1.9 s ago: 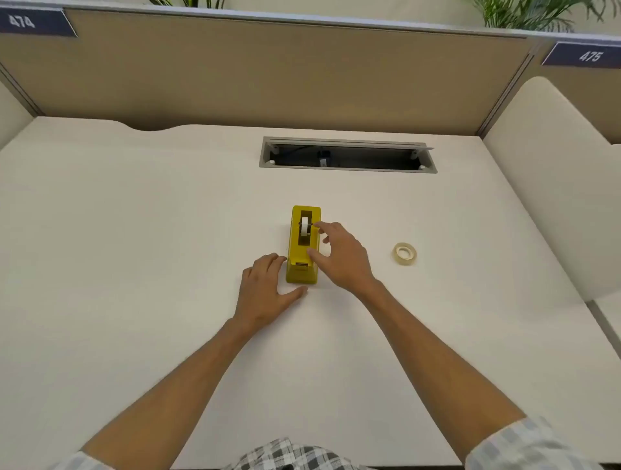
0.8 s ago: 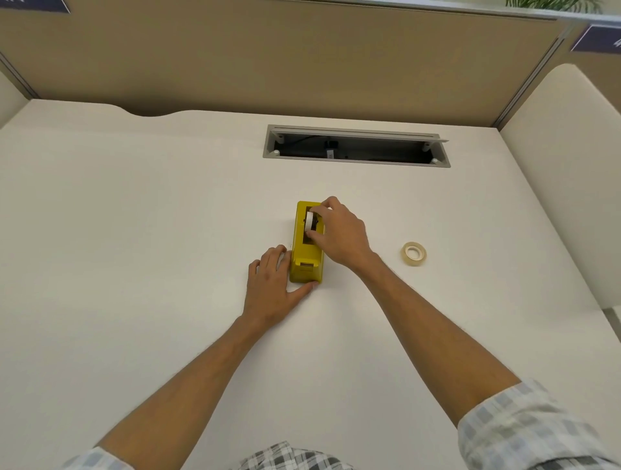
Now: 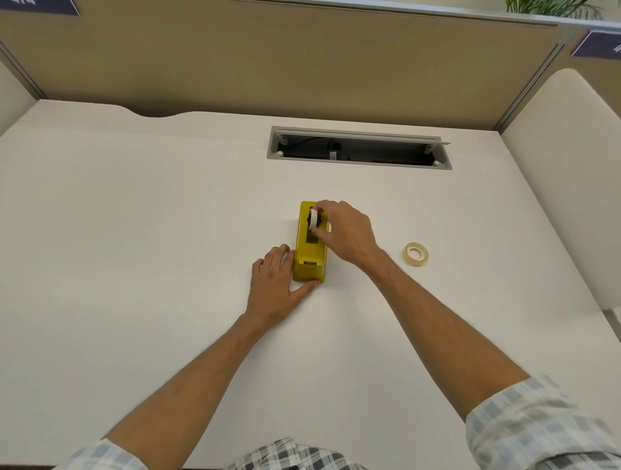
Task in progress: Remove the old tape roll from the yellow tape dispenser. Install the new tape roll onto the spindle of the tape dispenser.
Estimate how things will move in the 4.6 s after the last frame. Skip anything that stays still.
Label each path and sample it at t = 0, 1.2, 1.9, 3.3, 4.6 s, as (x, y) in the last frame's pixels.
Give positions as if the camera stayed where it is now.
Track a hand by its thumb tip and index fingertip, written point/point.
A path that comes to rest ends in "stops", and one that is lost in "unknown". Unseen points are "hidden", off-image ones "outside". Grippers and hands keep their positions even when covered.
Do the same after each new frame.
white used tape roll: (313, 218) (323, 258) (333, 263) (346, 252) (384, 296)
black spindle: (316, 219) (329, 257) (343, 263) (340, 249) (339, 248)
left hand: (315, 279)/(293, 251) (323, 265)/(318, 242) (332, 269)/(330, 244) (339, 256)/(339, 241) (331, 254)/(339, 238)
right hand: (312, 226)/(317, 205) (324, 274)/(324, 245) (346, 270)/(347, 256) (347, 258)/(351, 242) (384, 270)/(398, 254)

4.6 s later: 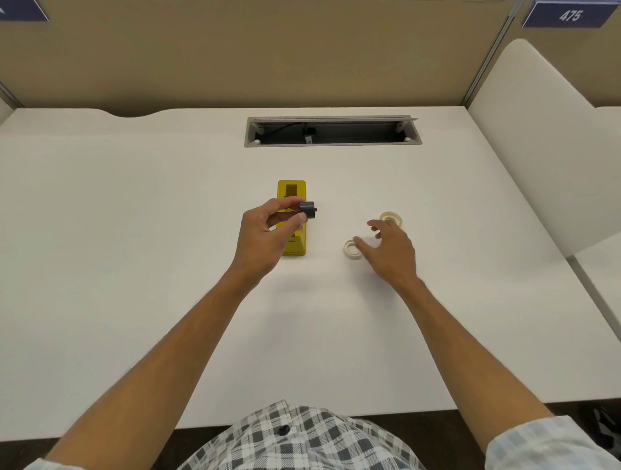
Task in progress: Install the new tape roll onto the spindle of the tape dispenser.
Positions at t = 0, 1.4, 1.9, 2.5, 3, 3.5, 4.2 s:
beige new tape roll: (390, 219) (340, 209) (329, 210) (327, 211) (326, 211) (316, 211) (295, 205)
black spindle: (308, 209) (313, 209) (318, 211) (316, 211) (320, 209) (315, 210) (295, 204)
left hand: (302, 216)/(307, 200) (309, 215)/(312, 198) (311, 217)/(313, 200) (308, 217)/(312, 200) (314, 218)/(318, 198) (308, 217)/(311, 198) (286, 212)/(290, 195)
right hand: (360, 237)/(372, 222) (343, 212)/(341, 194) (329, 216)/(329, 190) (326, 227)/(328, 195) (324, 229)/(329, 194) (330, 212)/(322, 201) (300, 211)/(298, 200)

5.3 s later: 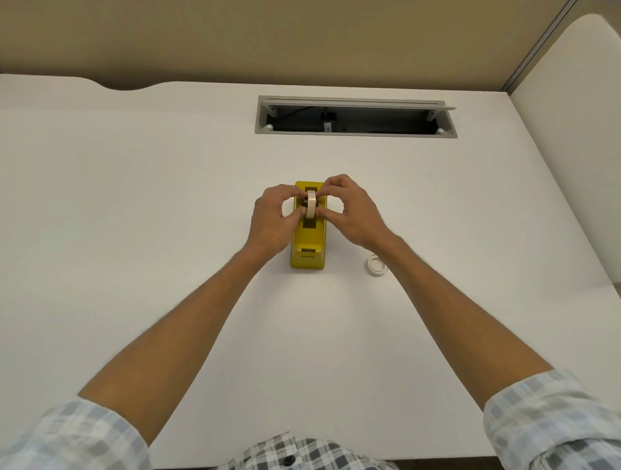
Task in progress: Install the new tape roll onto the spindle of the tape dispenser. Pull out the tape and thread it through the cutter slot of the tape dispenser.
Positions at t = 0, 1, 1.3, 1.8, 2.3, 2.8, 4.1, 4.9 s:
left hand: (304, 207)/(306, 193) (303, 212)/(305, 203) (302, 215)/(301, 197) (287, 230)/(286, 213) (312, 264)/(293, 219) (303, 253)/(292, 213) (315, 209)/(314, 183) (315, 209)/(314, 185)
right hand: (315, 207)/(316, 198) (318, 205)/(316, 200) (313, 210)/(316, 188) (314, 218)/(313, 197) (323, 219)/(322, 200) (311, 213)/(309, 192) (313, 198)/(313, 191) (317, 196)/(317, 199)

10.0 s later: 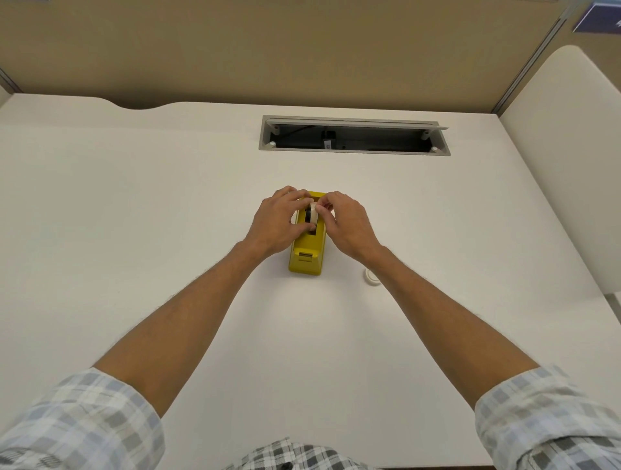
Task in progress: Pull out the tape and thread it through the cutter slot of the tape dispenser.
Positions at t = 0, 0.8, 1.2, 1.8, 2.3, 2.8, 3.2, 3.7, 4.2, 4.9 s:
left hand: (315, 224)/(311, 202) (318, 218)/(316, 204) (318, 217)/(320, 204) (318, 218)/(318, 202) (318, 224)/(317, 199) (316, 227)/(320, 202) (316, 229)/(326, 204) (314, 227)/(318, 202) (312, 228)/(315, 201) (301, 232)/(317, 202)
right hand: (320, 204)/(319, 207) (322, 204)/(321, 207) (322, 201)/(320, 201) (323, 197)/(320, 200) (319, 196)/(319, 197) (316, 210)/(315, 211) (318, 214)/(316, 214) (318, 222)/(316, 219) (319, 228)/(320, 228) (323, 251)/(317, 247)

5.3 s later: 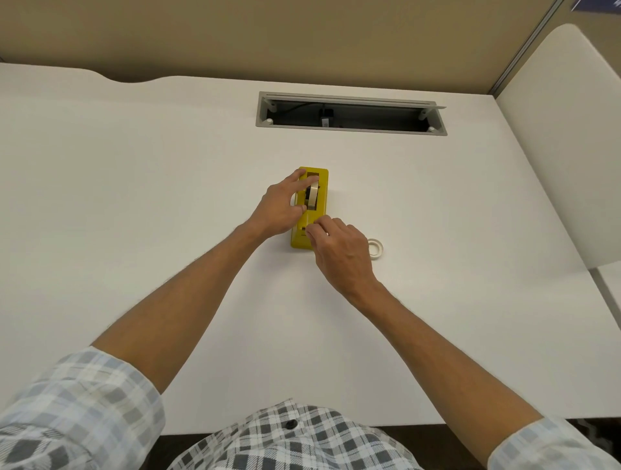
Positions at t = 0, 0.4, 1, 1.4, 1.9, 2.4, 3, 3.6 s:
left hand: (302, 207)/(315, 175) (302, 207)/(315, 176) (303, 207)/(315, 176) (303, 208)/(315, 177) (303, 207)/(315, 176) (304, 207)/(307, 171) (310, 237)/(307, 223) (309, 229)/(305, 217)
right hand: (324, 238)/(318, 237) (322, 241)/(317, 237) (316, 237)/(315, 234) (318, 239)/(316, 236) (315, 239)/(317, 239) (309, 242)/(316, 242) (314, 234)/(316, 220) (316, 228)/(322, 211)

